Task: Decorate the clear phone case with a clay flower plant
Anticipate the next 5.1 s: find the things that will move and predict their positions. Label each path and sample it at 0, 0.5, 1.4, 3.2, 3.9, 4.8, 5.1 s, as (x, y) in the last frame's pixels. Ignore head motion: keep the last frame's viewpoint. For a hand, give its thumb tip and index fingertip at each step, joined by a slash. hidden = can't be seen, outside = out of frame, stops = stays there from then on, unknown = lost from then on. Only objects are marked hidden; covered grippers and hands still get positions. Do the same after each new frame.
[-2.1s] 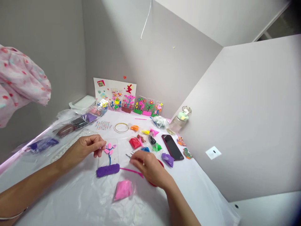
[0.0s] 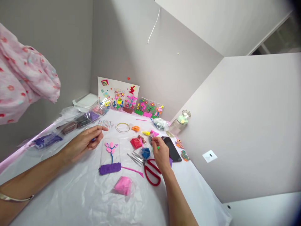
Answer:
lump of marbled purple-blue clay: hidden hidden hidden (135, 203) (95, 206) (103, 208) hidden
left hand: (106, 129)/(108, 131) (105, 128)/(100, 136) (107, 133)/(110, 130) (139, 211)/(150, 186) (94, 208)/(88, 209) (50, 193)/(70, 181) (55, 220)/(69, 187)
right hand: (154, 141)/(151, 140) (151, 140)/(149, 145) (142, 149)/(142, 140) (157, 175)/(144, 138) (87, 209)/(92, 203) (95, 210)/(92, 216) (91, 218)/outside

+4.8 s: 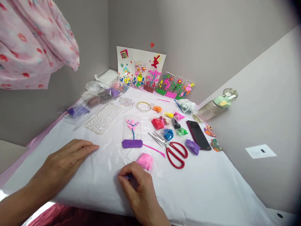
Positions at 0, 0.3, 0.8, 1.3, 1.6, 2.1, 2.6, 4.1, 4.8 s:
lump of marbled purple-blue clay: (127, 178) hidden hidden hidden hidden (118, 173) (120, 177) (126, 204) (129, 187)
thin blue-purple clay strip: hidden hidden hidden hidden hidden hidden hidden (108, 179) (89, 157)
left hand: (84, 155)/(98, 149) (90, 175)/(98, 153) (99, 189)/(100, 155) (98, 194)/(99, 158) (97, 192)/(105, 164) (106, 174)/(111, 160) (110, 178)/(116, 167) (111, 177)/(109, 184) (81, 170)/(91, 153)
right hand: (120, 178)/(118, 181) (117, 182)/(113, 189) (115, 183)/(111, 189) (113, 183)/(111, 190) (115, 181)/(112, 186) (122, 175)/(115, 168) (118, 178)/(114, 178) (104, 222)/(113, 224) (113, 195)/(117, 200)

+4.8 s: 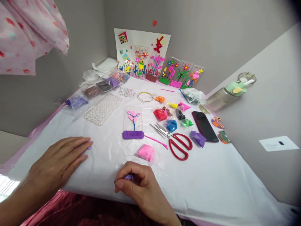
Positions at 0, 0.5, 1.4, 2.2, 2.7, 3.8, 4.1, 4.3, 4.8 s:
thin blue-purple clay strip: (89, 148) hidden hidden (93, 152) (83, 142) (88, 147) (91, 158) (89, 158) (112, 129)
left hand: (82, 160)/(92, 144) (93, 181)/(94, 151) (92, 186)/(92, 149) (87, 195)/(92, 158) (77, 173)/(81, 146) (83, 181)/(87, 153) (74, 181)/(83, 159) (79, 168)/(83, 159) (106, 134)/(108, 131)

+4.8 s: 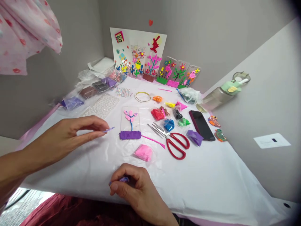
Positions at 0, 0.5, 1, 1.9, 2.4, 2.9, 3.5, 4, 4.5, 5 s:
lump of marbled purple-blue clay: (124, 180) (124, 180) (124, 179) (124, 179) (124, 179) (124, 179) (124, 179) (126, 178) (120, 168) (118, 171)
thin blue-purple clay strip: (109, 130) (124, 126) (124, 126) (124, 126) (124, 127) hidden hidden hidden (125, 127) (125, 127)
left hand: (102, 135)/(104, 132) (126, 125)/(126, 128) (126, 124)/(124, 126) (126, 118)/(125, 119) (113, 138)/(124, 129) (119, 142)/(129, 129) (118, 144)/(127, 132) (120, 138)/(127, 127) (119, 171)/(124, 168) (111, 172)/(117, 174)
right hand: (107, 187)/(110, 191) (105, 187)/(109, 190) (107, 188)/(109, 193) (103, 189)/(108, 192) (103, 188)/(108, 193) (103, 187)/(109, 192) (103, 188)/(108, 192) (109, 181)/(110, 188) (120, 163)/(121, 169) (113, 172)/(117, 174)

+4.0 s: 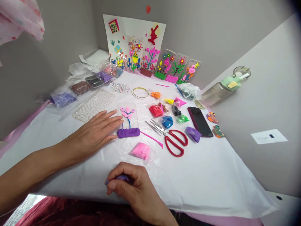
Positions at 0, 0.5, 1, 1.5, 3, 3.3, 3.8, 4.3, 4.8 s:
lump of marbled purple-blue clay: (122, 178) (116, 169) (114, 172) (131, 175) (127, 178) (127, 178) (127, 177) (126, 179) (124, 178)
left hand: (116, 137)/(124, 124) (115, 171)/(120, 168) (107, 173)/(113, 174) (76, 150)/(86, 143) (83, 179)/(78, 145) (87, 181)/(81, 149) unknown
right hand: (103, 183)/(106, 190) (115, 164)/(117, 169) (109, 173)/(113, 175) (118, 175)/(117, 181) (116, 176)/(114, 183) (117, 176)/(113, 183) (116, 176)/(114, 182) (115, 177)/(112, 185) (114, 178)/(111, 183)

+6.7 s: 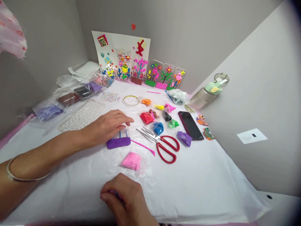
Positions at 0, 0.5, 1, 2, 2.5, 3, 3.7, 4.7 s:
clear phone case with pink clay flower and purple base: (119, 135) (119, 135) (119, 135) (116, 129) (118, 131) stops
lump of marbled purple-blue clay: (116, 189) (119, 183) (84, 150) (97, 133) (102, 127) hidden hidden (96, 113)
left hand: (126, 125)/(133, 123) (118, 196)/(130, 165) (84, 152)/(97, 139) (105, 106)/(105, 123) (112, 123)/(114, 128) (113, 122)/(115, 130) (103, 114)/(105, 119) (100, 113)/(103, 107)
right hand: (101, 194)/(96, 198) (120, 182)/(117, 167) (125, 177)/(121, 181) (127, 144)/(126, 143) (126, 141)/(127, 142) (126, 151)/(126, 151) (132, 138)/(127, 137) (178, 130)/(171, 122)

